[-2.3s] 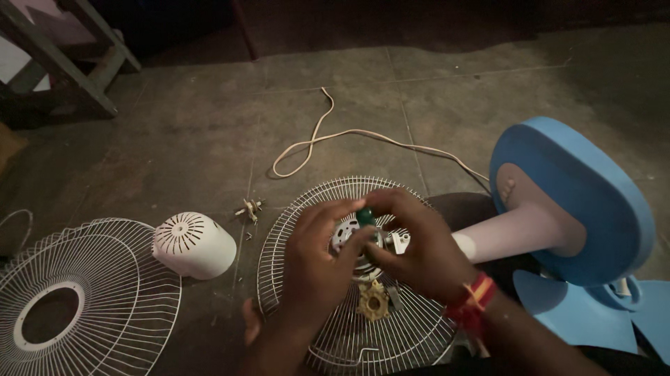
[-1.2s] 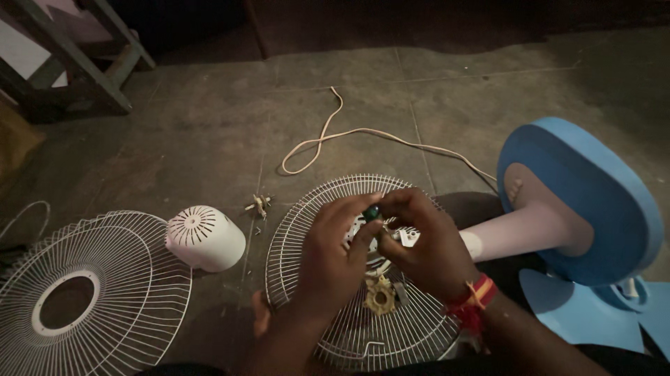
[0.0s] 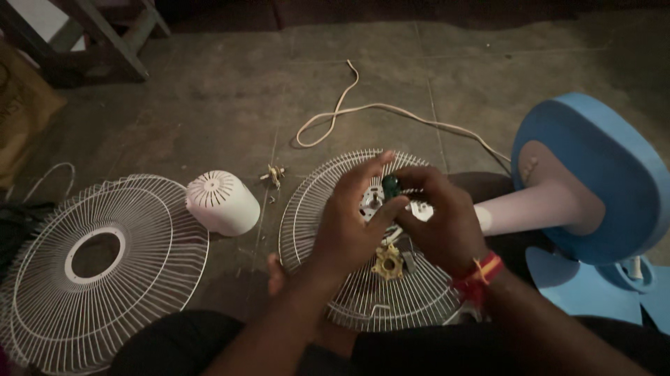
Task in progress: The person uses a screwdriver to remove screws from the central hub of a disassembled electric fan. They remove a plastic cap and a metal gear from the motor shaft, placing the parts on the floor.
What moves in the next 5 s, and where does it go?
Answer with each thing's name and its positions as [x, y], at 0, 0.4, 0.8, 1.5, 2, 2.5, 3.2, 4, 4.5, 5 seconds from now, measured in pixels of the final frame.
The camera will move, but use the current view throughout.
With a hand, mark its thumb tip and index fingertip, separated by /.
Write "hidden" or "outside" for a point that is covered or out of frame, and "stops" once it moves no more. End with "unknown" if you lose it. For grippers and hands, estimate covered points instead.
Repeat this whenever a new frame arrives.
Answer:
green-handled screwdriver: [390, 191] [385, 196] [374, 188] [339, 174] [339, 175] [367, 188] [429, 172] [430, 188] [412, 198] [394, 184]
left hand: [403, 205]/[387, 164] [401, 203]/[383, 186] [368, 175]/[348, 160] [315, 152]/[302, 149] [314, 152]/[301, 146] [360, 178]/[343, 164] [386, 231]/[375, 184] [382, 234]/[366, 181] [396, 214]/[379, 168] [407, 193]/[394, 176]
right hand: [393, 209]/[401, 177] [397, 219]/[402, 177] [426, 210]/[422, 195] [397, 231]/[398, 233] [389, 228]/[394, 220] [416, 200]/[416, 197] [420, 189]/[425, 174] [416, 203]/[416, 193] [404, 217]/[400, 206] [398, 214]/[395, 172]

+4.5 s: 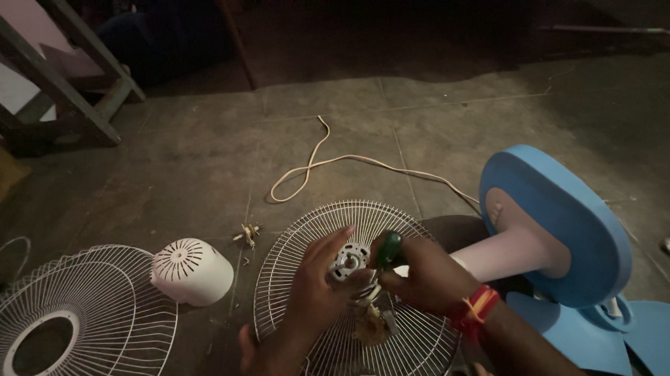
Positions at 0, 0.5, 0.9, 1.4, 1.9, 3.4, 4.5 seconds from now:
green-handled screwdriver: [385, 257] [364, 247] [366, 254] [362, 249] [375, 249] [357, 254] [369, 251]
left hand: [370, 275]/[350, 228] [377, 256]/[363, 238] [364, 242]/[359, 239] [385, 257]/[362, 243] [373, 253]/[373, 224] [382, 267]/[351, 249] [385, 259]/[380, 230]
right hand: [378, 278]/[374, 266] [371, 279]/[364, 235] [368, 262]/[370, 241] [364, 272]/[359, 246] [377, 271]/[360, 233] [366, 278]/[358, 224] [376, 273]/[371, 229]

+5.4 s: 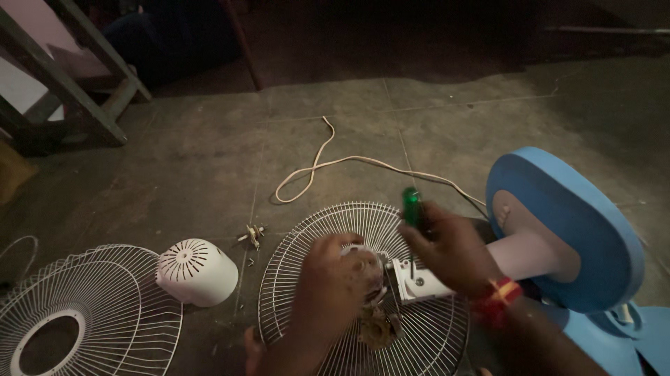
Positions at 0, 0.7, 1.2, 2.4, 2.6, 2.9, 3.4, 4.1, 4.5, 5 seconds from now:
green-handled screwdriver: [411, 225] [423, 225] [433, 229] [436, 225] [432, 223] [435, 224] [433, 226] [408, 233] [389, 241] [380, 245]
left hand: [374, 274]/[372, 267] [389, 286]/[384, 277] [385, 305]/[378, 286] [387, 292]/[387, 269] [379, 288]/[380, 270] [384, 287]/[380, 262] [376, 291]/[380, 275] [374, 318]/[360, 289] [338, 285]/[330, 279] [338, 283]/[333, 282]
right hand: [402, 233]/[404, 223] [415, 222]/[413, 221] [427, 221]/[424, 225] [430, 215]/[425, 223] [432, 216]/[426, 223] [433, 213]/[426, 220] [429, 213]/[424, 220] [394, 234]/[398, 227] [376, 253]/[379, 244] [369, 258]/[371, 246]

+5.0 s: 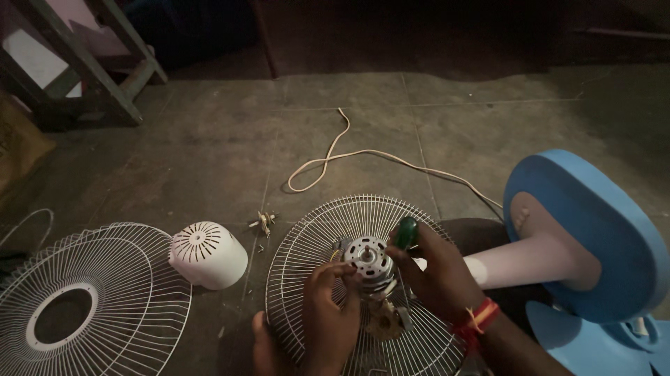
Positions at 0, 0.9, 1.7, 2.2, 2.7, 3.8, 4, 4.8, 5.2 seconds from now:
green-handled screwdriver: [402, 240] [397, 256] [381, 246] [394, 241] [383, 248] [380, 261] [394, 250] [381, 248] [388, 256]
left hand: [355, 275]/[349, 274] [353, 273]/[347, 268] [409, 248]/[405, 221] [384, 244]/[403, 219] [413, 262]/[382, 239] [417, 272]/[382, 249] [400, 256]/[402, 229] [402, 261]/[390, 231] [405, 259]/[404, 217]
right hand: [390, 252]/[392, 241] [387, 268]/[390, 255] [384, 279]/[380, 240] [399, 260]/[398, 207] [388, 267]/[390, 220] [380, 282]/[382, 218] [393, 268]/[393, 206] [390, 273]/[390, 209] [394, 267]/[401, 214]

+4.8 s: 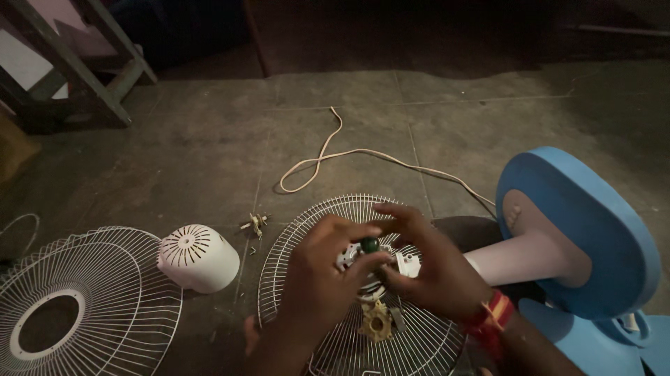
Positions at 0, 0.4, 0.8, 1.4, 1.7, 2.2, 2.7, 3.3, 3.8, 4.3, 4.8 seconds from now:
green-handled screwdriver: [370, 249] [377, 257] [366, 263] [368, 252] [370, 247] [302, 235] [300, 236] [318, 244] [348, 245] [344, 240] [341, 242]
left hand: [390, 261]/[378, 230] [393, 259]/[391, 216] [397, 266]/[380, 231] [389, 264]/[363, 231] [380, 250]/[373, 219] [288, 207]/[267, 187] [289, 207]/[270, 188] [319, 222]/[308, 203] [364, 256]/[359, 229] [358, 248]/[354, 225] [348, 254]/[351, 230]
right hand: [380, 273]/[378, 208] [384, 266]/[389, 213] [369, 277]/[371, 219] [374, 270]/[376, 219] [372, 270]/[372, 218] [391, 280]/[386, 273] [379, 280]/[381, 265] [368, 276]/[372, 257] [352, 276]/[349, 256] [352, 272]/[348, 253] [349, 275]/[345, 251]

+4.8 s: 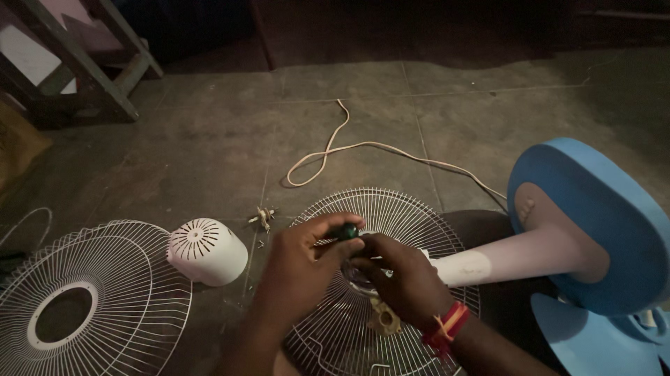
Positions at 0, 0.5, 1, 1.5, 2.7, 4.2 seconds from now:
green-handled screwdriver: [350, 235] [350, 237] [325, 243] [332, 236] [338, 235] hidden
left hand: [357, 247]/[359, 223] [358, 247]/[361, 224] [335, 248]/[321, 237] [341, 262]/[338, 214] [340, 240]/[338, 214] [325, 178]/[343, 186]
right hand: [357, 268]/[353, 245] [356, 268]/[353, 245] [307, 277]/[314, 221] [316, 247]/[314, 223] [337, 251]/[336, 228] [310, 275]/[315, 217]

